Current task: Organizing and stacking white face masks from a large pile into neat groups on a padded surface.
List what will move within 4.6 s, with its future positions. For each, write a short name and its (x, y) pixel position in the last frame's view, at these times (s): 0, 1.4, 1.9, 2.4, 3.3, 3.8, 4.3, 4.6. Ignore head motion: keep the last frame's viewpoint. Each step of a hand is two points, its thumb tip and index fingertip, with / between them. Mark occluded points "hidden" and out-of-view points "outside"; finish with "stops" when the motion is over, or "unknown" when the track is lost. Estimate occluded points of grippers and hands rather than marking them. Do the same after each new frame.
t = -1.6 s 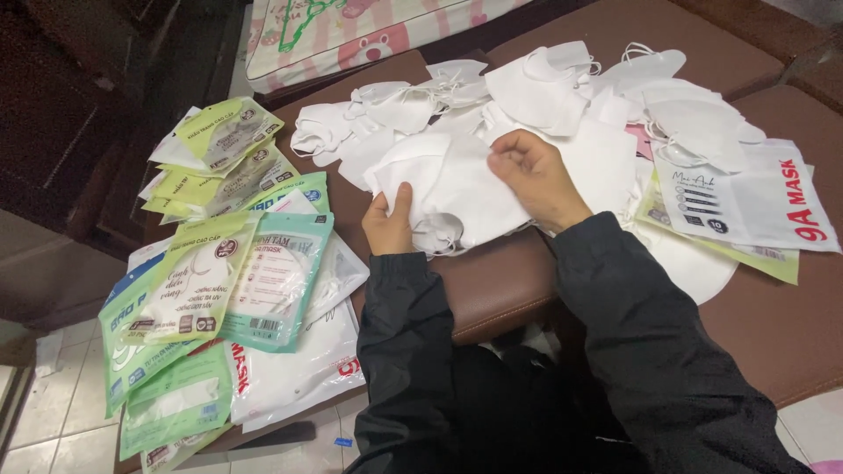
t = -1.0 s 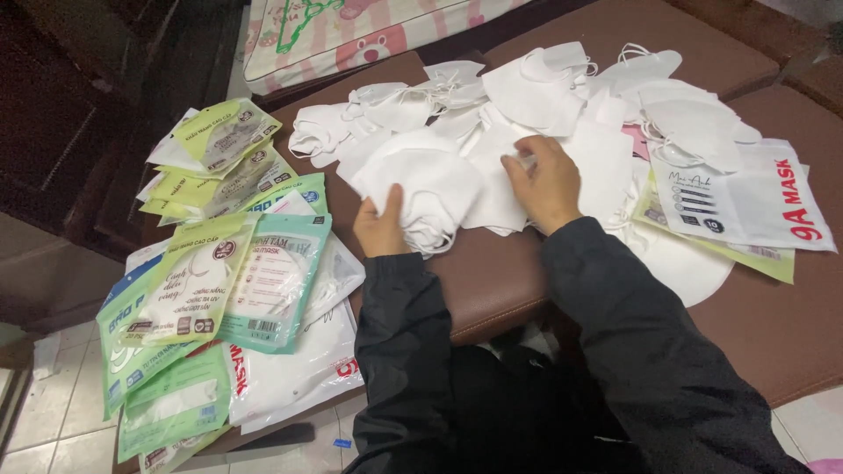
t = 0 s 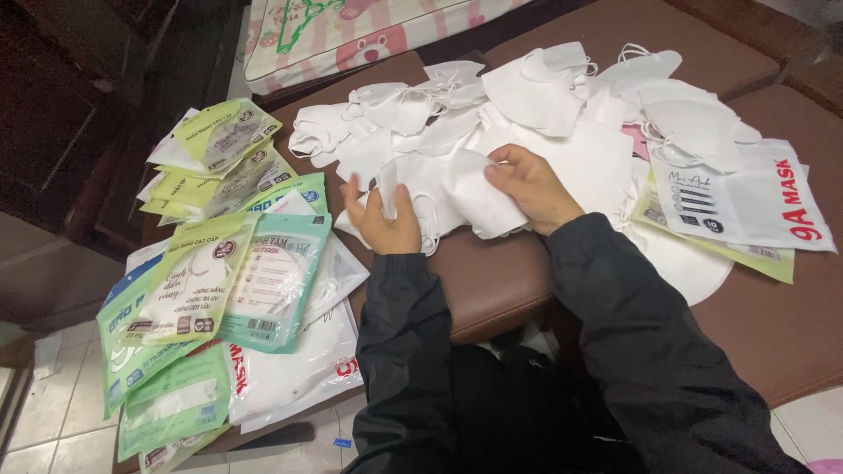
stack of white face masks: (421, 198) (415, 190) (415, 189) (425, 197) (451, 219) (382, 190) (387, 187) (397, 187)
white face mask: hidden (498, 169) (498, 168) (492, 192) (477, 207) hidden hidden hidden
white face mask: hidden hidden hidden hidden hidden (479, 187) (487, 187) (493, 177)
left hand: (401, 183)/(391, 182) (390, 189)/(387, 176) (387, 182)/(386, 177) (389, 178)/(398, 178) (423, 193)/(430, 179) (348, 193)/(348, 195) (347, 193)/(349, 194) (367, 189)/(340, 186)
right hand: (488, 169)/(488, 164) (507, 188)/(535, 144) (520, 166)/(524, 159) (502, 152)/(502, 147) (479, 181)/(487, 176) (487, 189)/(495, 171) (473, 225)/(471, 195) (483, 194)/(483, 190)

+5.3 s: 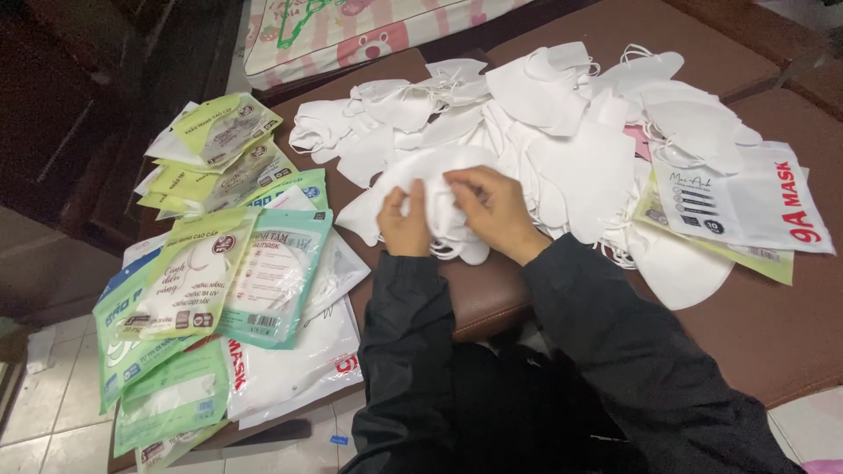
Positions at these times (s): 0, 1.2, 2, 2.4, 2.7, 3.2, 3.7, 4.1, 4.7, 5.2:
stack of white face masks: (435, 200) (412, 184) (454, 212) (463, 203) (462, 203) (455, 203) (463, 204) (464, 204) (462, 203) (459, 198)
white face mask: hidden (538, 148) (491, 168) hidden hidden hidden hidden hidden hidden hidden
white face mask: hidden hidden hidden (533, 138) (544, 145) (510, 149) hidden hidden hidden hidden
white face mask: hidden hidden hidden hidden hidden hidden (529, 143) (532, 148) (467, 179) hidden
left hand: (420, 183)/(417, 191) (375, 180)/(369, 182) (431, 180)/(436, 178) (433, 187)/(434, 188) (431, 186)/(431, 188) (432, 192)/(403, 155) (433, 188)/(431, 186) (435, 188)/(433, 187) (434, 186)/(431, 186) (428, 188)/(424, 188)
right hand: (458, 187)/(447, 177) (540, 156)/(567, 132) (499, 166)/(518, 142) (511, 159)/(534, 131) (556, 159)/(588, 120) (541, 143)/(551, 136) (516, 164)/(529, 153) (565, 146)/(572, 144) (497, 180)/(503, 176) (544, 164)/(554, 157)

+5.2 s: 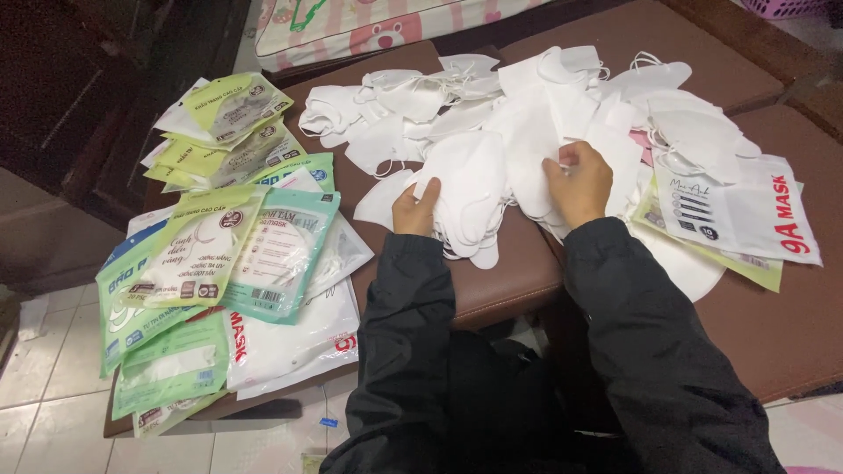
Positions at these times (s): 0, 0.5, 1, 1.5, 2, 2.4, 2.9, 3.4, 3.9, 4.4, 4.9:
stack of white face masks: (464, 192) (458, 197) (462, 193) (458, 192) (458, 190) (456, 202) (460, 199) (461, 193) (456, 186) (448, 185) (470, 204)
white face mask: (533, 155) (501, 149) hidden hidden hidden hidden hidden hidden hidden hidden hidden
white face mask: hidden hidden (543, 134) (577, 94) (571, 117) (484, 160) (472, 180) (469, 170) hidden hidden hidden
white face mask: hidden hidden hidden hidden hidden hidden hidden hidden (552, 167) (554, 170) (488, 169)
left hand: (434, 180)/(430, 180) (429, 180)/(425, 181) (436, 180)/(430, 180) (435, 178)/(428, 179) (436, 179)/(428, 179) (433, 176)/(428, 179) (421, 173)/(417, 176) (424, 168)/(424, 176) (432, 172)/(425, 170) (416, 177)/(366, 152) (461, 179)/(463, 175)
right hand: (550, 164)/(560, 158) (538, 153)/(545, 150) (539, 160)/(571, 131) (585, 136)/(586, 136) (582, 135)/(589, 151) (521, 166)/(531, 173) (503, 180)/(505, 184) (510, 162)/(522, 178) (543, 177)/(562, 146) (571, 164)/(568, 150) (474, 188)/(472, 163)

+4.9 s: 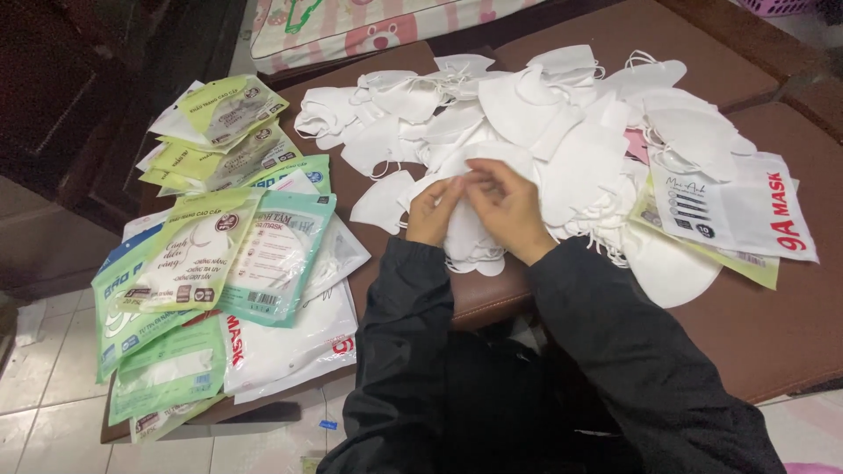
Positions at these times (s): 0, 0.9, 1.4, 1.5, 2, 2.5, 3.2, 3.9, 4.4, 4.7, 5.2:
stack of white face masks: (468, 204) (459, 192) (459, 189) (458, 189) (454, 188) (398, 174) (422, 182) (428, 181) (426, 180) (402, 176) (417, 182)
white face mask: (585, 169) (588, 156) (634, 133) (638, 118) (459, 175) hidden hidden hidden hidden hidden hidden
white face mask: hidden hidden hidden hidden hidden (469, 200) (482, 149) (510, 128) hidden hidden hidden
white face mask: hidden hidden hidden hidden hidden hidden hidden hidden (478, 205) (478, 205) (523, 137)
left hand: (458, 179)/(460, 175) (440, 188)/(447, 180) (433, 191)/(437, 175) (432, 190)/(436, 174) (420, 181)/(416, 194) (365, 176)/(386, 167) (394, 172)/(402, 177) (398, 172)/(401, 176) (403, 174)/(395, 172) (385, 180)/(338, 174) (400, 184)/(400, 172)
right hand: (471, 188)/(469, 163) (589, 154)/(622, 125) (671, 114)/(682, 106) (692, 105)/(703, 93) (506, 156)/(513, 144) (470, 216)/(489, 176) (512, 154)/(520, 148) (541, 133)/(548, 134) (502, 168)/(508, 158) (483, 211)/(500, 180) (557, 134)/(556, 132)

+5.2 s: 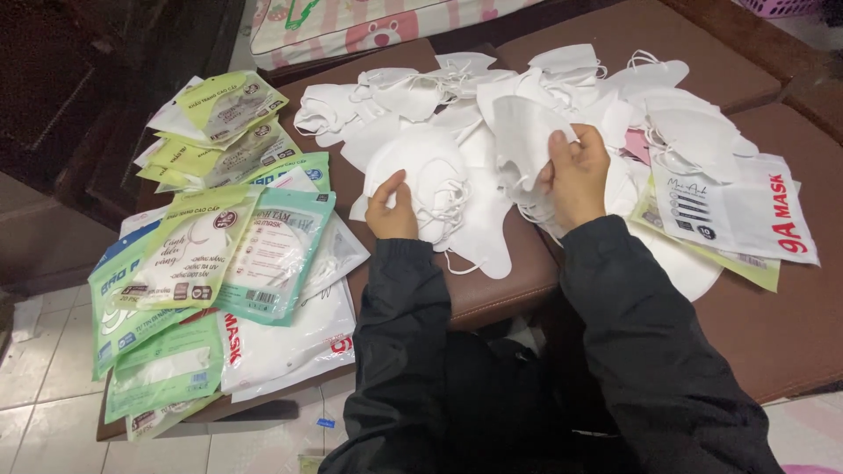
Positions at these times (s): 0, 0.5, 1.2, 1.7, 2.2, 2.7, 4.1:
stack of white face masks: (419, 182) (429, 188) (398, 175) (404, 174) (449, 202) (432, 187) (446, 197)
white face mask: (527, 137) (497, 167) hidden hidden hidden hidden hidden
white face mask: (482, 226) (482, 226) (485, 225) (508, 197) (478, 194) hidden hidden
white face mask: hidden hidden hidden hidden (591, 180) (576, 174) (486, 176)
left hand: (401, 183)/(401, 171) (397, 164)/(416, 169) (367, 177)/(368, 178) (382, 177)/(373, 176) (423, 178)/(434, 169) (392, 180)/(392, 179) (424, 179)/(423, 181)
right hand: (560, 134)/(559, 132) (540, 136)/(536, 147) (489, 217)/(503, 185) (522, 166)/(522, 165) (514, 154)/(511, 154) (572, 171)/(590, 145) (507, 162)/(526, 144)

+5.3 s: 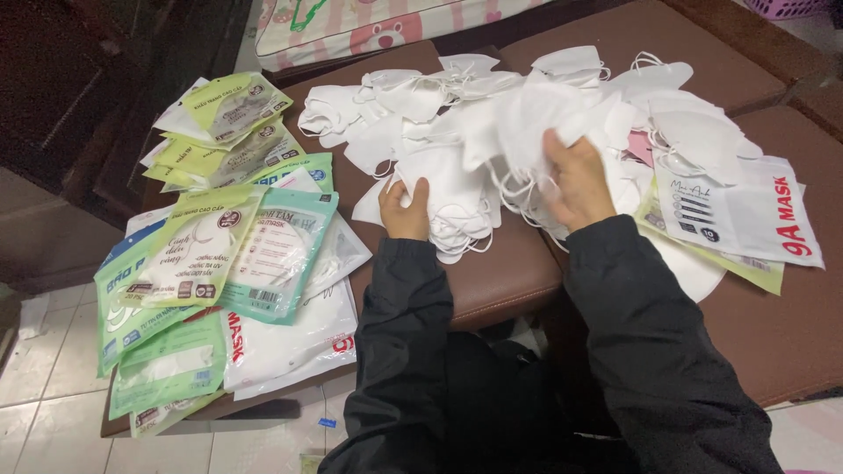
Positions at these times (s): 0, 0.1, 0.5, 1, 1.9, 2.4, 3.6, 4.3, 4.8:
white face mask: (540, 126) (503, 155) (474, 174) (500, 155) hidden hidden hidden hidden hidden
white face mask: hidden hidden hidden hidden hidden hidden (549, 162) (468, 180) hidden
left hand: (420, 178)/(418, 181) (420, 179)/(417, 182) (411, 171)/(417, 173) (403, 175)/(395, 169) (406, 180)/(399, 166) (433, 185)/(435, 170) (426, 185)/(428, 170) (454, 185)/(451, 176) (440, 184)/(440, 174)
right hand: (557, 141)/(560, 131) (523, 159)/(523, 147) (491, 181)/(491, 177) (524, 158)/(518, 156) (562, 171)/(585, 145) (590, 144)/(601, 142) (579, 147)/(585, 146) (521, 158)/(527, 153) (584, 139)/(588, 136)

